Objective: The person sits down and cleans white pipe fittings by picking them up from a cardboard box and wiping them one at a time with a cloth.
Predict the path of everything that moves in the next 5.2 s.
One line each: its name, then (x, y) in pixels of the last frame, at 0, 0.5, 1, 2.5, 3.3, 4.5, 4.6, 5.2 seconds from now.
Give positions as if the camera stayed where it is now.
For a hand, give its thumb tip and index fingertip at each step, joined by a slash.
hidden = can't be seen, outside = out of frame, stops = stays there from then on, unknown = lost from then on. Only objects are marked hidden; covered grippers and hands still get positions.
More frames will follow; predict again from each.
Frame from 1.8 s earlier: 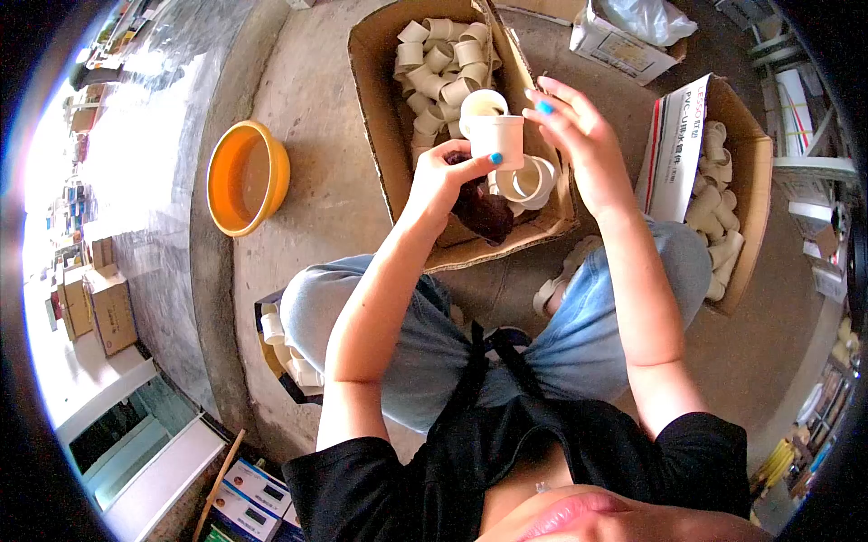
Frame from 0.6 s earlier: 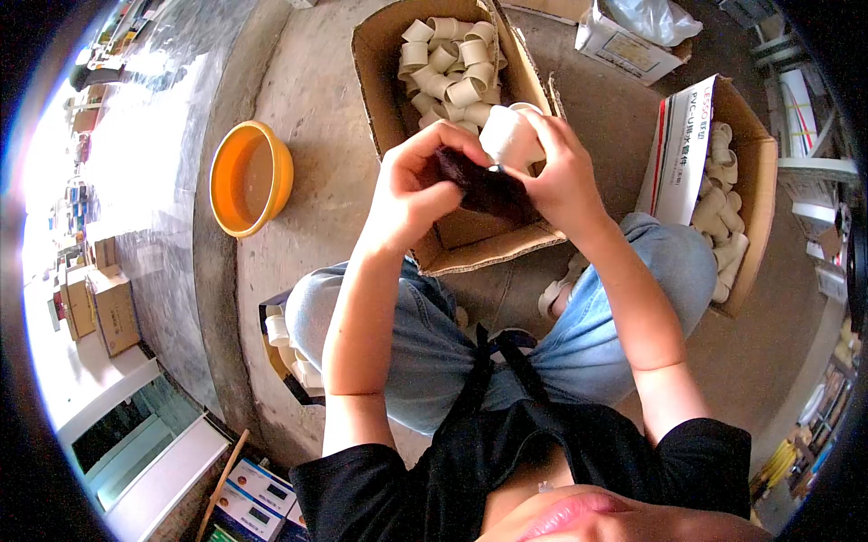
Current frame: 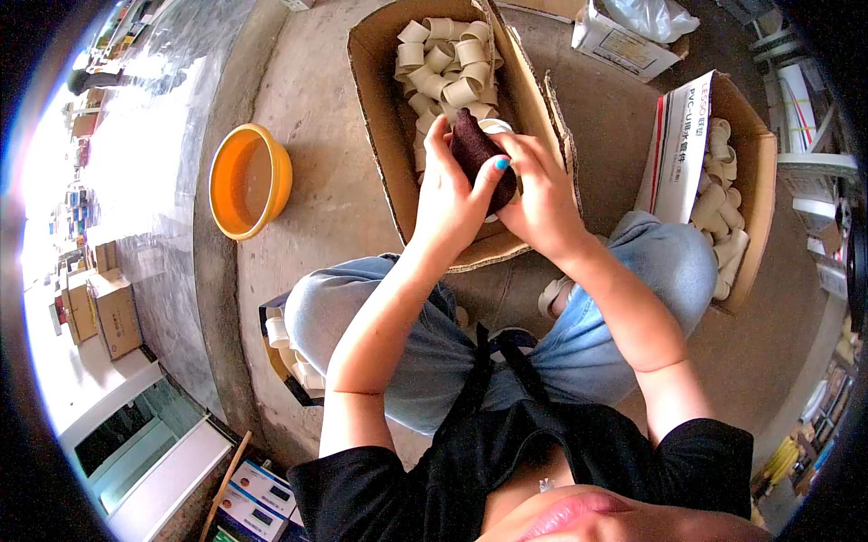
strung bunch of white pipe fittings: (498, 138) (490, 166) (481, 175) (489, 172) (486, 175) (482, 167) (484, 167) (495, 156)
dark brown cloth: (480, 160) (468, 197) (438, 187) (453, 176) (452, 190) (457, 207) (457, 205) (457, 147)
left hand: (497, 154)/(453, 132) (433, 127)/(476, 144) (416, 127)/(433, 133) (465, 132)/(465, 131) (437, 129)/(471, 134) (417, 115)/(465, 122) (425, 112)/(471, 126) (475, 142)/(451, 132)
right hand: (502, 190)/(499, 133) (497, 202)/(487, 143) (490, 213)/(483, 151) (495, 191)/(489, 124) (489, 209)/(491, 140) (483, 193)/(484, 122) (484, 196)/(488, 124) (487, 197)/(487, 148)

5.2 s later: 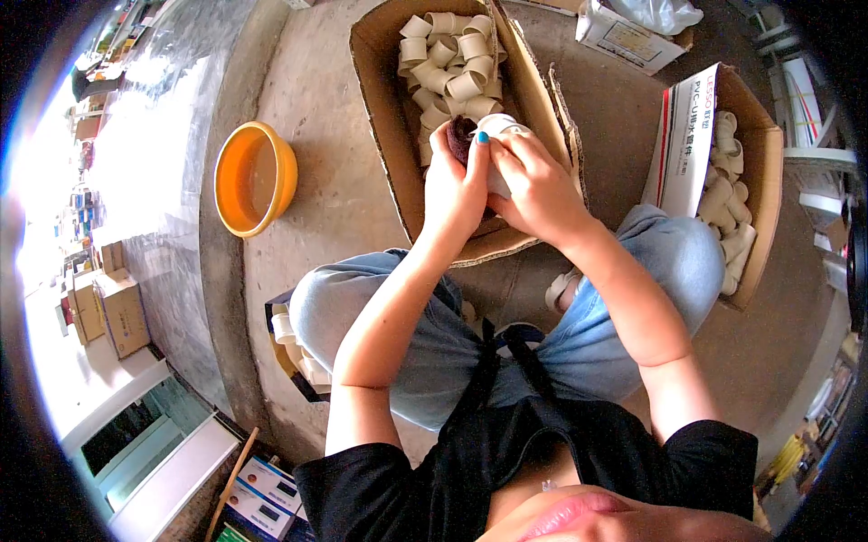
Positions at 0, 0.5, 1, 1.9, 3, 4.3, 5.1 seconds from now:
strung bunch of white pipe fittings: (498, 149) (490, 165) (480, 168) (505, 159) (498, 164) (504, 161) (482, 145)
dark brown cloth: (460, 141) (450, 171) (439, 185) (475, 158) (487, 182) (482, 169) (472, 156)
left hand: (477, 135)/(454, 126) (426, 113)/(479, 121) (386, 132)/(464, 111) (461, 157)/(474, 124) (455, 150)/(480, 136) (457, 134)/(493, 117) (448, 126)/(497, 97)
right hand: (491, 190)/(490, 141) (492, 207)/(491, 132) (493, 198)/(476, 127) (523, 127)/(505, 103) (501, 135)/(490, 114) (513, 113)/(510, 84) (451, 172)/(487, 101)

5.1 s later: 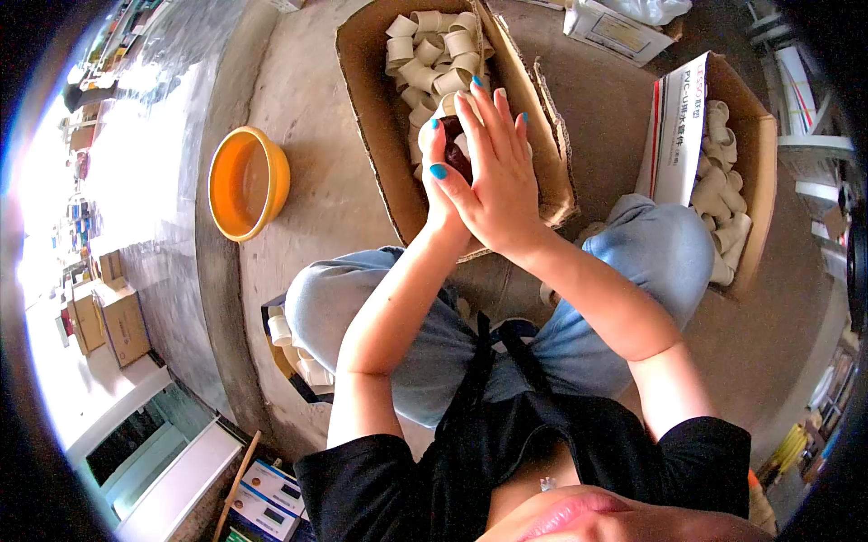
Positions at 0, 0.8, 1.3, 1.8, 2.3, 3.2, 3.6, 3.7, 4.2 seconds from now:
strung bunch of white pipe fittings: (462, 141) (464, 154) (422, 220) (469, 286) (465, 189) (505, 164) (468, 240) (458, 248) (466, 227)
dark brown cloth: (454, 152) (442, 170) (370, 179) (358, 213) (386, 189) (426, 141) (407, 189) (396, 195) (406, 207)
left hand: (429, 124)/(477, 93) (413, 129)/(444, 109) (336, 155)/(386, 128) (339, 178)/(327, 122) (402, 132)/(374, 117) (416, 147)/(421, 90) (398, 173)/(398, 153) (407, 172)/(392, 146) (424, 176)/(436, 136)
right hand: (431, 169)/(465, 97) (458, 124)/(464, 69) (405, 256)/(418, 165) (482, 264)/(452, 176) (461, 176)/(440, 98) (507, 149)/(489, 82) (480, 216)/(474, 152) (472, 221)/(455, 171) (470, 216)/(451, 167)

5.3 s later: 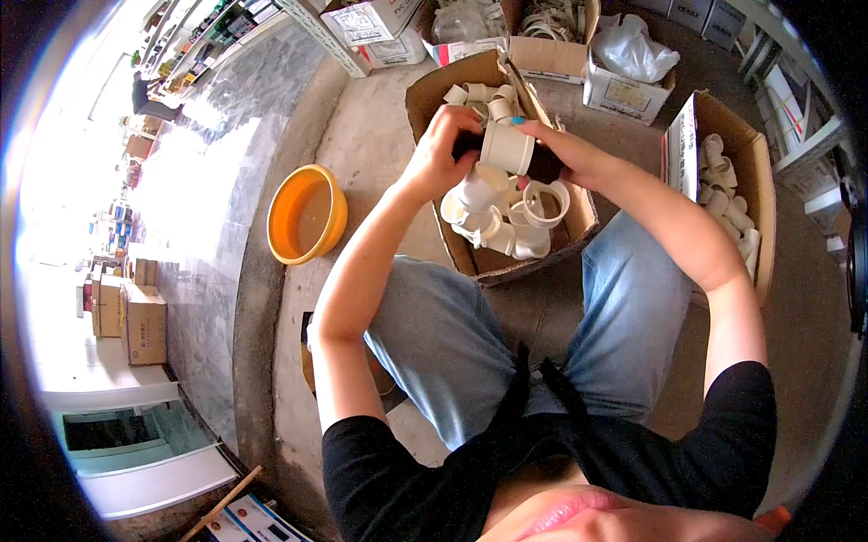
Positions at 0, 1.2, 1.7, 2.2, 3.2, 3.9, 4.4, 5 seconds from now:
strung bunch of white pipe fittings: (502, 192) (511, 186) (515, 185) (499, 173) (511, 177) (520, 192) (511, 171) (514, 171)
dark brown cloth: (540, 161) (475, 147) (551, 152) (468, 147) (471, 143) (476, 147) (471, 145) (471, 131)
left hand: (472, 150)/(480, 128) (483, 145)/(482, 125) (485, 148)/(497, 111) (486, 146)/(483, 127) (485, 146)/(477, 129) (490, 153)/(494, 124) (467, 135)/(464, 113) (473, 142)/(462, 107)
right hand: (519, 124)/(504, 152) (524, 161)/(512, 124) (526, 110)/(510, 141) (519, 169)/(510, 114) (530, 166)/(513, 105) (529, 129)/(515, 151) (523, 155)/(511, 110) (531, 156)/(511, 114)

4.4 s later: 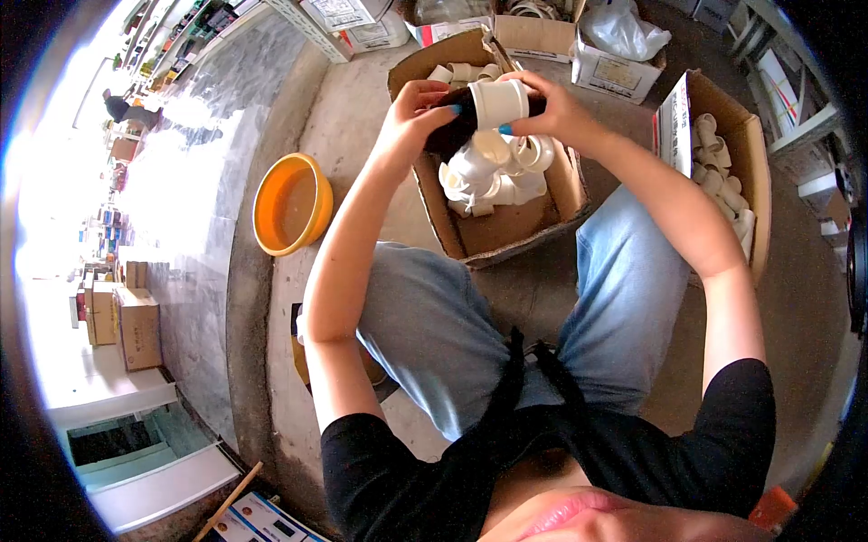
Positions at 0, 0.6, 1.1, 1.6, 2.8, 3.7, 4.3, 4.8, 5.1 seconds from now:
strung bunch of white pipe fittings: (496, 149) (500, 149) (504, 163) (513, 177) (506, 171) (489, 154) (492, 169) (478, 148) (491, 155)
dark brown cloth: (453, 123) (453, 109) (457, 129) (553, 151) (473, 135) (518, 119) (534, 155) (518, 107) (524, 119)
left hand: (449, 113)/(445, 91) (456, 120)/(443, 84) (478, 140)/(471, 116) (484, 150)/(504, 114) (471, 144)/(486, 104) (469, 120)/(468, 103) (472, 141)/(478, 104) (453, 116)/(452, 91) (468, 125)/(465, 103)
right hand: (509, 132)/(495, 86) (518, 133)/(495, 90) (514, 149)/(499, 96) (515, 130)/(516, 145) (518, 149)/(512, 120) (501, 143)/(499, 80) (505, 132)/(506, 132) (506, 136)/(499, 73) (506, 141)/(498, 85)

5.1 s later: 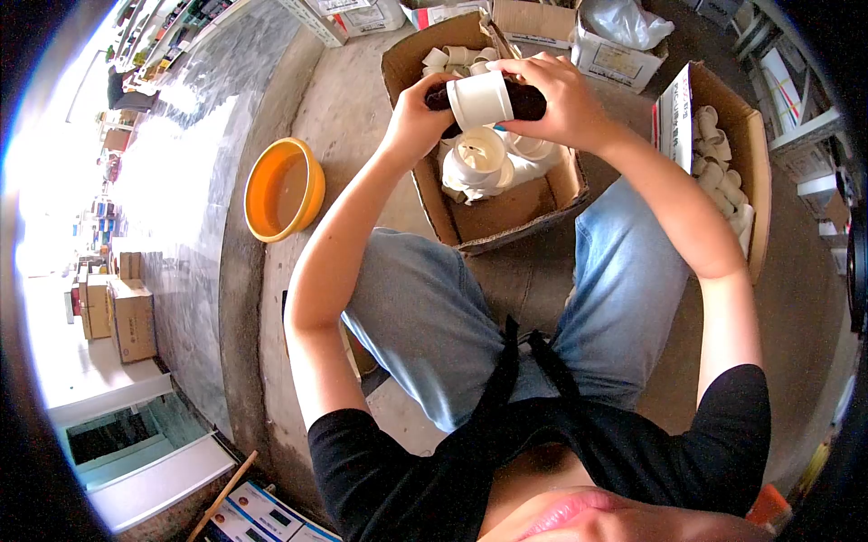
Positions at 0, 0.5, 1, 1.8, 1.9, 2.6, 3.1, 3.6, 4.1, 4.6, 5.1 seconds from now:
strung bunch of white pipe fittings: (488, 138) (503, 153) (482, 135) (492, 146) (489, 143) (488, 157) (500, 153) (509, 126) (517, 141) (492, 122) (482, 114)
dark brown cloth: (523, 102) (547, 130) (523, 99) (444, 94) (441, 95) (446, 122) (542, 132) (432, 78) (483, 129) (442, 146) (423, 131)
left hand: (464, 107)/(461, 84) (473, 121)/(486, 87) (466, 99)/(463, 79) (455, 97)/(465, 75) (456, 92)/(460, 79) (466, 129)/(465, 118) (467, 127)/(475, 88) (407, 86)/(381, 72) (500, 142)/(496, 74) (466, 115)/(447, 71) (439, 97)/(420, 67)
right hand: (504, 124)/(497, 65) (509, 86)/(499, 119) (505, 122)/(497, 62) (498, 99)/(493, 82) (497, 120)/(489, 65) (493, 137)/(483, 94) (502, 81)/(488, 117) (543, 55)/(521, 69) (513, 86)/(512, 87) (534, 145)/(501, 91) (515, 117)/(510, 68)

